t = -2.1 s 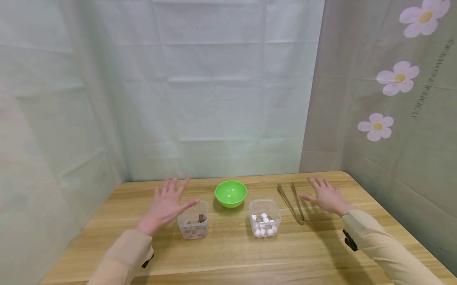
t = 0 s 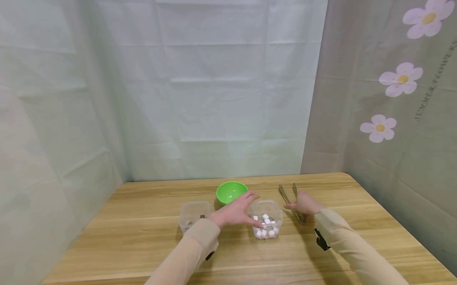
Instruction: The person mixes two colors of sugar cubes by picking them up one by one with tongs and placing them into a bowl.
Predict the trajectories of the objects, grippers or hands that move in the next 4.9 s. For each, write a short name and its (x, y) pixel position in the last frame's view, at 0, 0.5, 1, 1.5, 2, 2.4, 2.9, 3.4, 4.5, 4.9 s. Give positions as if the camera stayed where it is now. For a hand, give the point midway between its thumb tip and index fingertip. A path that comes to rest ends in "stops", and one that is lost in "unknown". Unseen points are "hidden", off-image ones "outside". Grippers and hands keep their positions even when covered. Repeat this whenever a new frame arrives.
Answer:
metal tongs: (295, 204) (296, 203) (300, 194) (297, 188) (294, 190) (288, 198) (280, 202) stops
right hand: (284, 209) (290, 209) (296, 200) (291, 193) (289, 193) (284, 204) (278, 206) (276, 207) (278, 208) (280, 208)

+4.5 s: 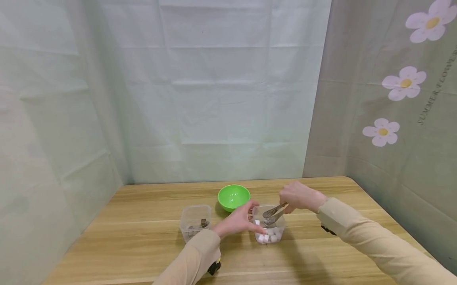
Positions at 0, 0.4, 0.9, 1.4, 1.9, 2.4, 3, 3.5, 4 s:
metal tongs: (281, 209) (283, 208) (289, 203) (289, 191) (278, 184) (266, 185) (265, 185) (280, 183) (284, 196)
white sugar cube: (267, 221) (267, 220) (266, 214) (265, 198) (255, 190) (246, 192) (231, 203) stops
right hand: (280, 212) (282, 212) (287, 208) (284, 194) (272, 186) (259, 189) (260, 191) (274, 185) (280, 201)

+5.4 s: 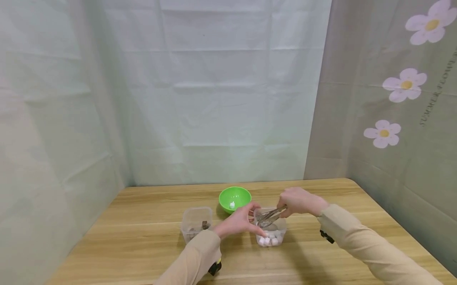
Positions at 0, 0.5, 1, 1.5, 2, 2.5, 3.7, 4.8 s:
metal tongs: (278, 212) (285, 209) (290, 208) (295, 199) (293, 191) (279, 186) (264, 190) (288, 188)
white sugar cube: (260, 222) (262, 218) (265, 215) (269, 204) (268, 195) (255, 191) (238, 206) (238, 206)
right hand: (276, 217) (282, 214) (286, 212) (291, 201) (288, 193) (273, 188) (260, 194) (286, 191)

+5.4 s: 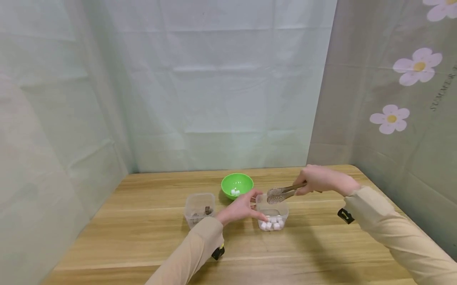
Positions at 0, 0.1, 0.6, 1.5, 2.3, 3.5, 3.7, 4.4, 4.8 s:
metal tongs: (291, 191) (289, 194) (284, 202) (281, 205) (294, 196) (284, 174) (276, 172) (268, 175) (272, 171)
white sugar cube: hidden hidden hidden hidden (272, 204) (261, 179) (255, 179) (250, 183) (241, 192)
right hand: (291, 196) (290, 199) (285, 205) (283, 208) (292, 200) (280, 178) (278, 174) (267, 179) (266, 174)

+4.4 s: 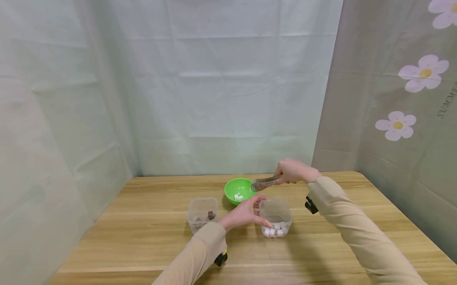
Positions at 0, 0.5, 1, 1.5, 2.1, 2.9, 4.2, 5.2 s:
metal tongs: (272, 180) (276, 176) (292, 181) (298, 195) (287, 208) (284, 211) (298, 203) (297, 185)
white sugar cube: (253, 188) (244, 197) stops
white sugar cube: hidden hidden hidden hidden hidden hidden (275, 210) (274, 188)
right hand: (271, 184) (269, 179) (290, 187) (298, 200) (287, 213) (282, 216) (294, 208) (292, 190)

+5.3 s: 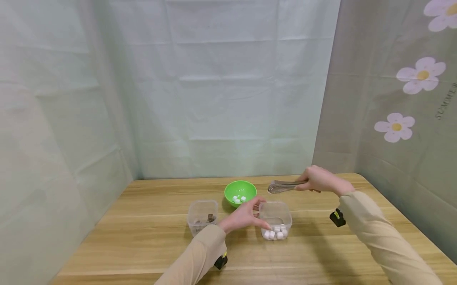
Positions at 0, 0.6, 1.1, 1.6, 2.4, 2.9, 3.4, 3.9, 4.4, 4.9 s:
metal tongs: (293, 185) (275, 182) (273, 181) (286, 181) (296, 202) (291, 209) (290, 212) (292, 209) (296, 207) (302, 203)
white sugar cube: (271, 188) (255, 187) (239, 197) stops
white sugar cube: hidden hidden hidden hidden hidden hidden hidden (274, 223) (274, 218) (276, 210)
right hand: (288, 190) (269, 183) (266, 185) (280, 185) (296, 207) (292, 213) (290, 216) (292, 214) (297, 212) (296, 207)

